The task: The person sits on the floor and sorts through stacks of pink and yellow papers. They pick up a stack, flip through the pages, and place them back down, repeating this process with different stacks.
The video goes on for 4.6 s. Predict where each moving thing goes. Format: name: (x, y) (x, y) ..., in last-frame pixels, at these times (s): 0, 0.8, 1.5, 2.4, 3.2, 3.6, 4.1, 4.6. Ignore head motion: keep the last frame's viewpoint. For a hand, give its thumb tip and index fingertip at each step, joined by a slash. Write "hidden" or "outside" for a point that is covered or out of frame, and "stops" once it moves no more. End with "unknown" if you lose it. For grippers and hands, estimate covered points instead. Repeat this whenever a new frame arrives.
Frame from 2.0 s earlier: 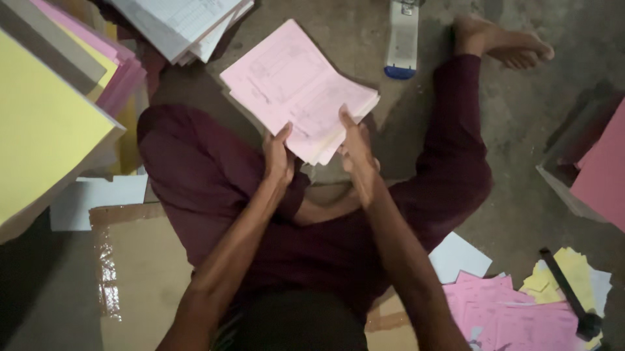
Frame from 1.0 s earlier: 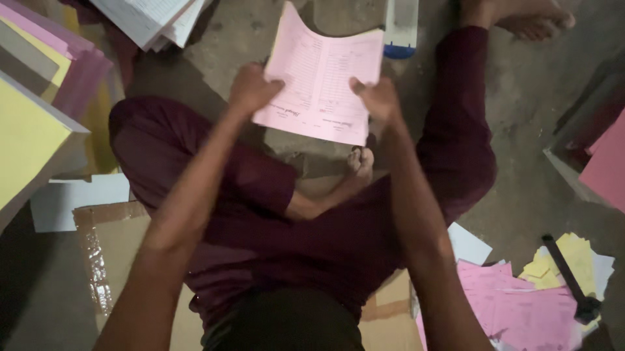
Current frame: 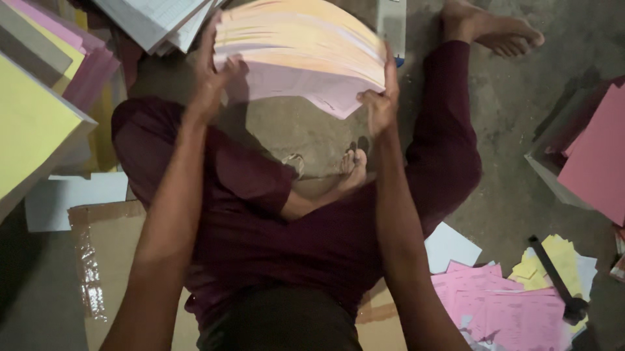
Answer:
stack of pink, yellow and white printed forms: (301, 57) (305, 62) (287, 56) (289, 58) (293, 68) (292, 72) (288, 84) (306, 69)
left hand: (243, 61)/(218, 16) (257, 58)/(253, 45) (223, 53)/(214, 22) (233, 63)/(215, 22) (261, 54)/(252, 16) (256, 81)/(256, 79) (268, 106)/(267, 100) (263, 88)/(239, 43)
right hand: (362, 102)/(380, 43) (350, 65)/(347, 55) (356, 70)/(353, 60) (352, 78)/(369, 43) (319, 82)/(340, 29) (326, 90)/(328, 75) (314, 102)/(316, 93) (342, 99)/(344, 77)

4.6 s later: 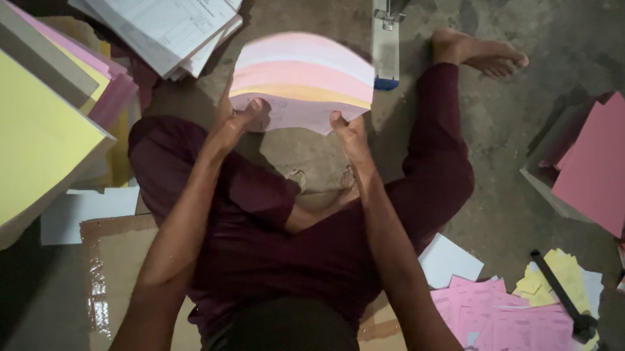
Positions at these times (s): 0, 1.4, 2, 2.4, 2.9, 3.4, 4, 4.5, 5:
stack of pink, yellow and white printed forms: (302, 86) (302, 81) (300, 89) (300, 89) (320, 90) (290, 96) (298, 87) (294, 93) (290, 91)
left hand: (263, 101)/(242, 63) (257, 97)/(254, 85) (255, 101)/(255, 90) (259, 107)/(256, 93) unknown
right hand: (335, 113)/(337, 94) (331, 108)/(333, 97) (327, 112)/(332, 99) (329, 115)/(333, 102) (322, 122)/(330, 108) (339, 116)/(334, 101) (336, 111)/(356, 90) (340, 108)/(355, 93) (299, 98)/(313, 55)

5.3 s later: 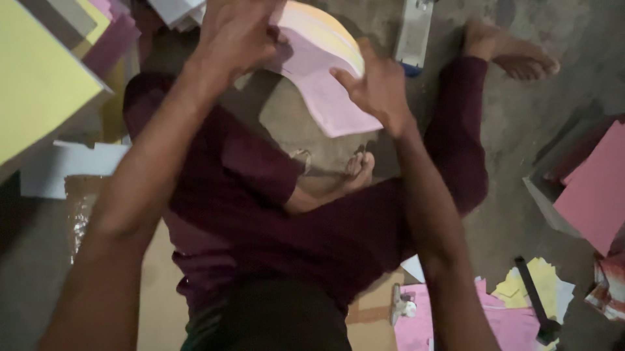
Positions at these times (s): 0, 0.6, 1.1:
stack of pink, yellow and white printed forms: (314, 64) (313, 75) (322, 51)
left hand: (280, 35)/(273, 4) (290, 82)/(285, 75) (283, 68)/(272, 39)
right hand: (334, 68)/(357, 31) (340, 85)/(342, 86) (341, 87)/(345, 72)

